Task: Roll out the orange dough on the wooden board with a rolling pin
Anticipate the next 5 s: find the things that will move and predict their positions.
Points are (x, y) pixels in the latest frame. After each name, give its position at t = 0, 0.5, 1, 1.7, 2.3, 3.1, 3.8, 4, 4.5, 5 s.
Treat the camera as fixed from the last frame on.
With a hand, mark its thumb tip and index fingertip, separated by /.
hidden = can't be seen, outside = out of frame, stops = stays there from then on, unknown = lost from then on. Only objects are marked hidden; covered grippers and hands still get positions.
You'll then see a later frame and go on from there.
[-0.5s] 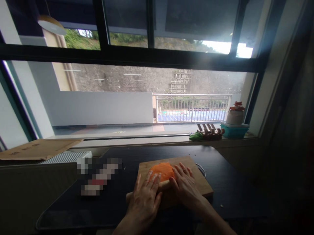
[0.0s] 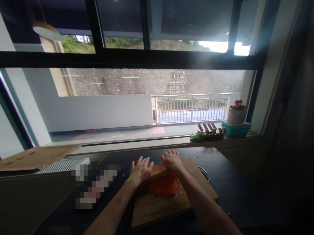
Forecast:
wooden rolling pin: (156, 174) (158, 178) (157, 175) (157, 170) (158, 175) (157, 174) (159, 167) stops
left hand: (152, 162)/(150, 158) (153, 168)/(153, 163) (150, 161)/(148, 159) (151, 156)/(150, 153) (151, 169)/(152, 167) (151, 170)/(151, 168) (153, 162)/(151, 159) (152, 165)/(152, 164) (154, 162)/(152, 158) (153, 163)/(153, 161)
right hand: (161, 154)/(164, 155) (159, 165)/(160, 165) (160, 158)/(162, 160) (164, 152)/(166, 155) (164, 164)/(165, 166) (163, 164)/(166, 167) (165, 153)/(167, 155) (165, 161)/(167, 163) (167, 156)/(168, 158) (166, 160)/(167, 164)

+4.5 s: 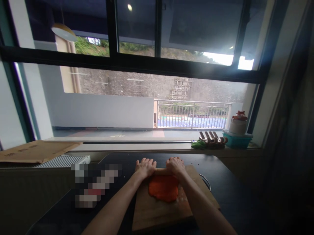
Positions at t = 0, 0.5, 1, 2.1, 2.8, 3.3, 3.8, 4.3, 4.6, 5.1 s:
wooden rolling pin: (160, 172) (160, 173) (161, 171) (168, 178) (164, 183) (167, 180) (161, 183) (170, 180) (163, 184) (175, 177)
left hand: (155, 166)/(153, 161) (155, 167)/(154, 165) (155, 168)/(153, 163) (166, 165)/(163, 160) (158, 171)/(158, 166) (166, 168)/(164, 165) (157, 171)/(155, 165) (171, 169)/(169, 163) (160, 169)/(158, 163) (177, 165)/(175, 160)
right hand: (169, 160)/(170, 163) (167, 165)/(169, 169) (168, 162)/(169, 164) (180, 187)/(175, 179) (176, 195)/(170, 186) (175, 190)/(169, 185) (174, 200)/(164, 187) (180, 195)/(174, 183) (171, 205)/(163, 193) (184, 191)/(179, 182)

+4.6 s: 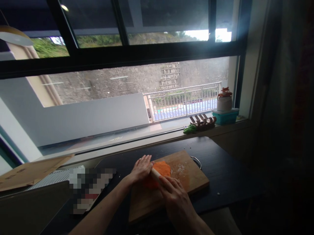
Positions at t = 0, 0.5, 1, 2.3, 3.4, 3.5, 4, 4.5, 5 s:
wooden rolling pin: (156, 174) (168, 166) (160, 173) (167, 166) (169, 164) (165, 168) (162, 166) (153, 179) (159, 165)
left hand: (153, 162)/(151, 157) (170, 154)/(167, 149) (157, 162)/(157, 155) (170, 152)/(169, 151) unknown
right hand: (164, 191)/(156, 183) (176, 176)/(171, 169) (170, 184)/(163, 177) (178, 174)/(173, 169) (174, 174)/(173, 169) (171, 182)/(170, 177) (175, 173)/(169, 170) (165, 186)/(160, 178) (165, 154)/(166, 155)

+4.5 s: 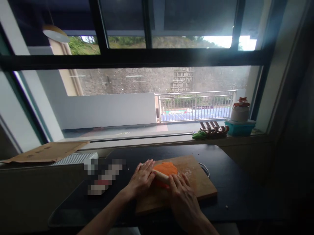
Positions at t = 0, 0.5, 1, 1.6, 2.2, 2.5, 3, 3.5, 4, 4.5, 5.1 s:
wooden rolling pin: (161, 176) (168, 164) (163, 175) (162, 174) (155, 169) (163, 180) (153, 173) (161, 178) (157, 172) (183, 157) (183, 156)
left hand: (156, 171)/(157, 162) (163, 158)/(160, 153) (153, 183)/(155, 169) (151, 184)/(156, 171) (142, 179)/(147, 170) (149, 189)/(156, 180) (142, 185)/(145, 175) (148, 189)/(152, 178) (139, 172)/(140, 176) (159, 164)/(161, 165) (173, 162)/(167, 163)
right hand: (172, 185)/(168, 176) (174, 154)/(175, 155) (174, 166)/(175, 163) (172, 163)/(172, 160) (157, 154)/(161, 154) (173, 166)/(172, 161) (156, 156)/(160, 156) (172, 165)/(172, 163) (172, 169)/(169, 168) (188, 159)/(187, 159) (188, 159)/(186, 159)

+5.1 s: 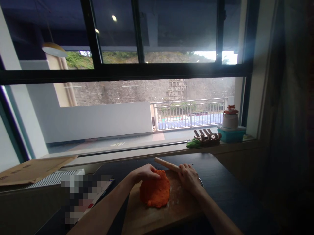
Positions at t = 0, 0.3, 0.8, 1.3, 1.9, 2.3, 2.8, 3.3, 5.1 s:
wooden rolling pin: (176, 168) (176, 169) (153, 189) (156, 182) (154, 181) (150, 196) (153, 179) (152, 180) (160, 179)
orange dough: (156, 189) (156, 186) (148, 202) stops
left hand: (163, 177)/(158, 178) (155, 174)/(150, 169) (127, 179)/(130, 177) (147, 169)/(147, 170) (144, 171)/(146, 171) (138, 199)/(142, 186) (144, 170)/(145, 169) (143, 174)/(145, 172) (155, 166)/(153, 164)
right hand: (180, 171)/(179, 171) (180, 171)/(179, 171) (169, 191)/(166, 192) (163, 170)/(164, 169) (160, 166)/(161, 170) (161, 196)/(160, 184) (158, 167)/(160, 169) (157, 170)/(161, 169) (164, 173)/(167, 173)

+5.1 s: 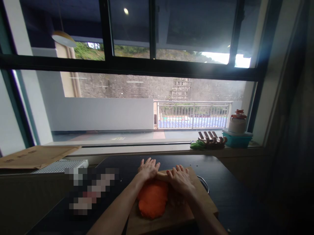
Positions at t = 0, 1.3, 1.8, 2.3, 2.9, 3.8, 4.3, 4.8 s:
wooden rolling pin: (164, 177) (155, 191) (156, 189) (155, 188) (145, 201) (147, 202) (154, 199) (154, 189)
left hand: (159, 164)/(157, 161) (143, 191)/(147, 181) (153, 173)/(153, 170) (156, 174)/(153, 169) (148, 181)/(144, 174) (146, 186)/(145, 178) (152, 179)/(151, 172) (152, 172)/(150, 167)
right hand: (168, 171)/(171, 172) (162, 203)/(164, 187) (158, 217)/(157, 196) (160, 196)/(162, 183) (141, 229)/(146, 199) (145, 229)/(152, 201) (158, 221)/(162, 197) (156, 188)/(160, 178)

